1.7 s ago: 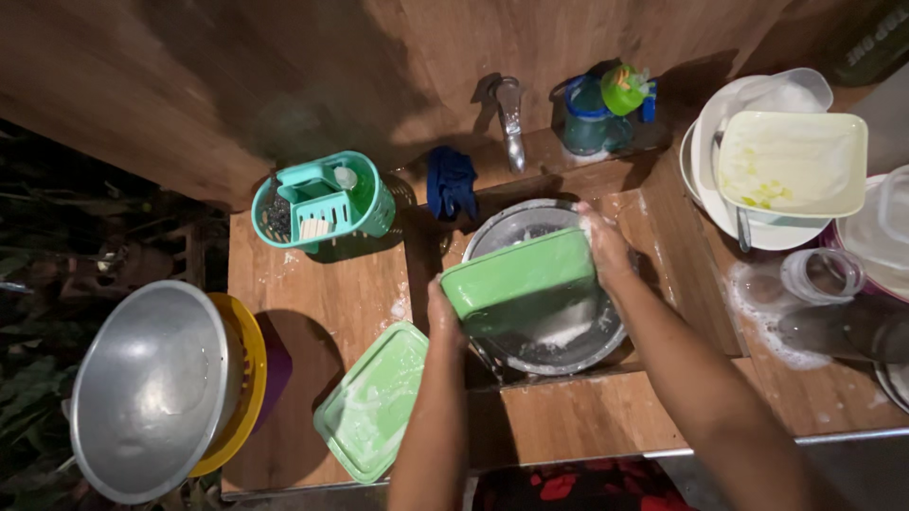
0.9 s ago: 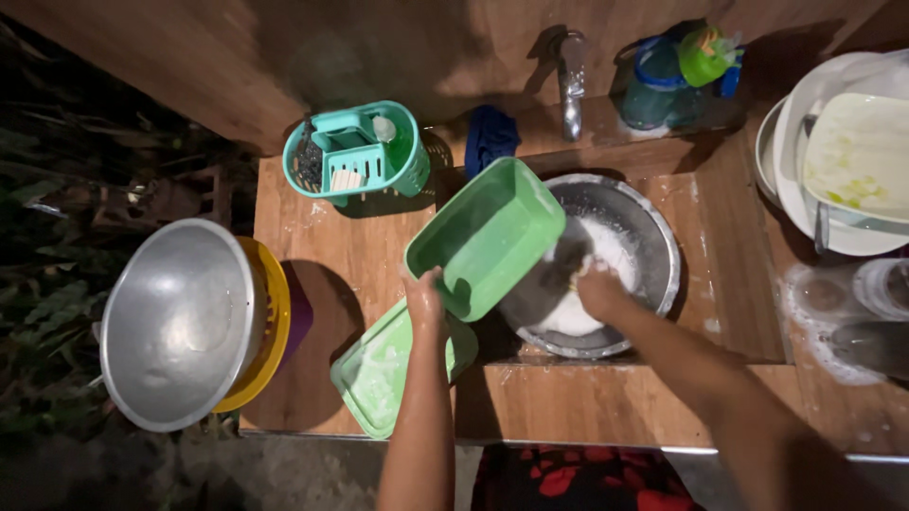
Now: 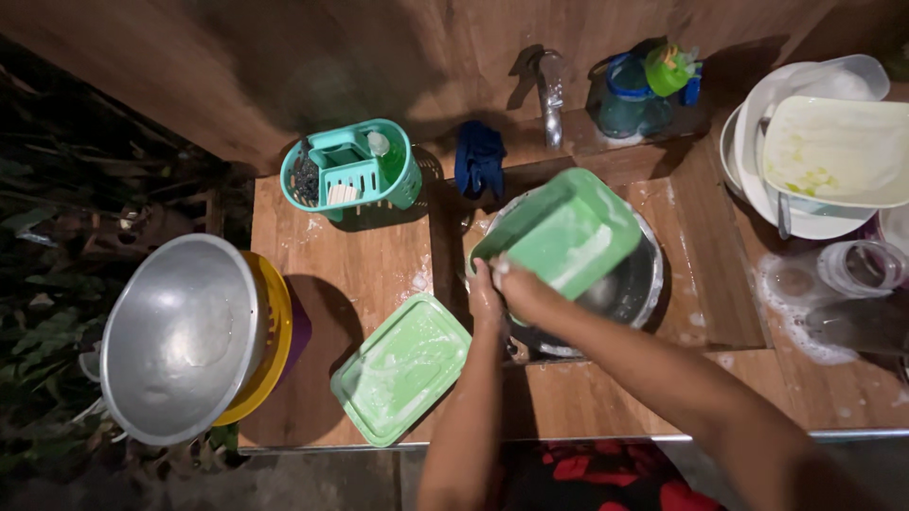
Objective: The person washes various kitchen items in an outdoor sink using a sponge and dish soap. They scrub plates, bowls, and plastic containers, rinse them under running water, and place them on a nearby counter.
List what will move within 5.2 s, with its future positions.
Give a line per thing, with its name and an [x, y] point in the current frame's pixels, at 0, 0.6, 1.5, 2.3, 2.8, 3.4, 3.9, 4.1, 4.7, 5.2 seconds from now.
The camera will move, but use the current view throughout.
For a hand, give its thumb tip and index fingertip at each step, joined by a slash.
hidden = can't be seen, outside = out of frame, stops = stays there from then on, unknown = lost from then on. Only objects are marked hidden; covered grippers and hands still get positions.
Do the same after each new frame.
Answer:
green rectangular plastic container: [557, 238] [585, 261] [553, 270] [527, 257] [490, 220] [488, 232] [548, 262] [553, 270] [575, 259] [575, 259]
yellow and green sponge: [500, 268] [524, 273] [593, 294] [566, 315] [594, 265] [572, 283] [542, 228] [531, 213] [580, 138] [596, 106]
green dish soap bottle: [386, 155] [386, 155] [386, 155] [386, 155] [386, 155] [386, 155] [386, 155] [386, 155] [386, 155] [385, 118]
left hand: [475, 259]/[486, 254] [499, 260]/[517, 270] [491, 244]/[496, 247] [482, 264]/[460, 248] [476, 274]/[422, 234] [475, 266]/[430, 249] [519, 281]/[489, 284] [515, 282]/[496, 280] [412, 165]/[375, 152] [409, 113]/[388, 115]
right hand: [508, 283]/[501, 277] [520, 286]/[511, 269] [598, 317]/[582, 301] [564, 315]/[556, 318] [588, 285]/[584, 270] [575, 303]/[564, 298] [537, 232]/[535, 237] [517, 216]/[523, 230] [581, 96]/[572, 110] [609, 58]/[592, 81]

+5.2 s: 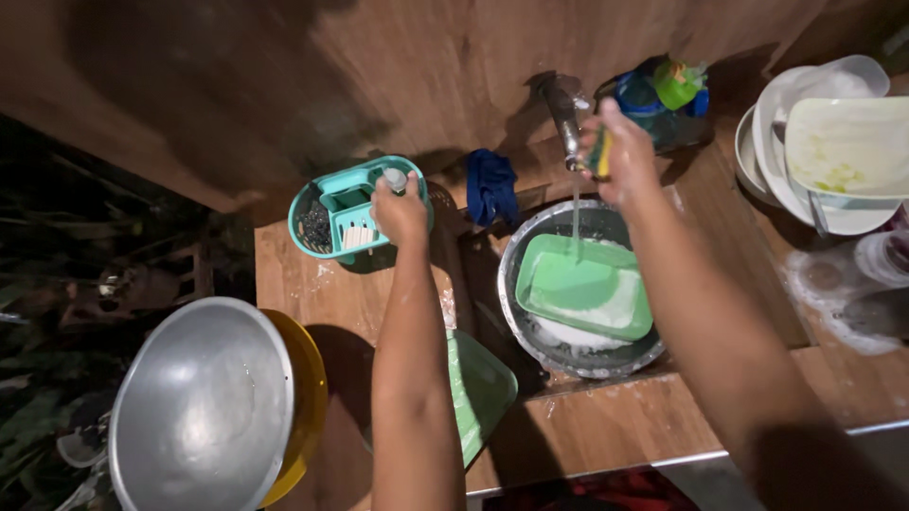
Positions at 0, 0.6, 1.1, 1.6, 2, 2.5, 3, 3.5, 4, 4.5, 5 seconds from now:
yellow and green sponge: [601, 152] [565, 203] [581, 170] [597, 126] [602, 264] [612, 264] [560, 253] [569, 266] [590, 272] stops
green dish soap bottle: [399, 189] [493, 198] [592, 232] [584, 249] [576, 264] [568, 276] [545, 308] [554, 322] [534, 314] [538, 298] [542, 288]
left hand: [414, 177]/[392, 181] [485, 186]/[475, 186] [596, 215]/[589, 196] [585, 225]/[570, 214] [553, 218]/[547, 219] [581, 268]/[563, 255] [557, 312]/[530, 296] [563, 333]/[535, 303] [528, 288]/[526, 286] [531, 276]/[523, 267] [534, 271]/[525, 256]
right hand: [609, 107]/[594, 130] [560, 173]/[552, 175] [566, 169]/[560, 162] [571, 130]/[579, 120] [580, 285]/[576, 247] [596, 283]/[582, 255] [536, 263]/[545, 251] [550, 246]/[557, 265] [612, 225]/[561, 253] stops

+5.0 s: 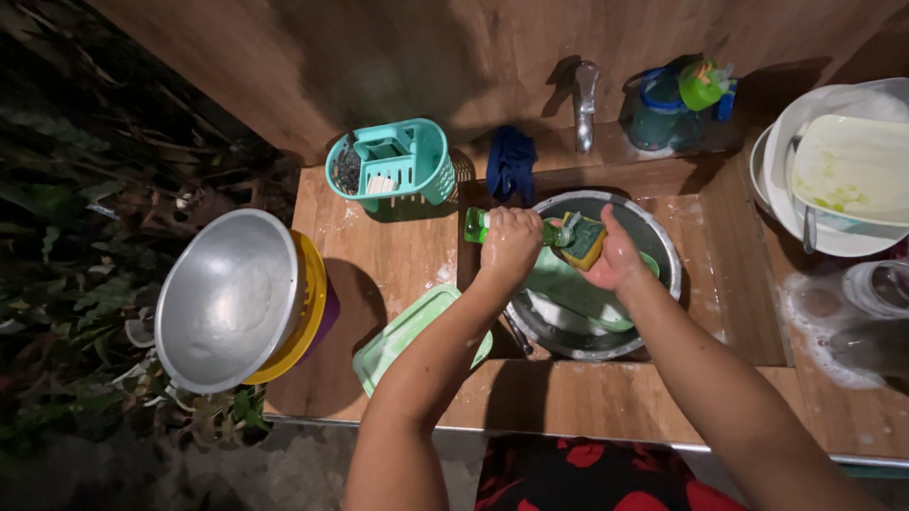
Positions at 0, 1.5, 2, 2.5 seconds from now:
yellow and green sponge: [582, 240] [556, 214] [540, 241] [521, 240]
green dish soap bottle: [516, 229] [431, 227] [407, 231] [411, 228]
left hand: [526, 228]/[521, 214] [452, 235]/[425, 223] [420, 218]/[390, 208] [427, 215]/[405, 209]
right hand: [612, 204]/[560, 217] [538, 210]/[533, 210] [533, 220]/[523, 214] [519, 221]/[519, 215]

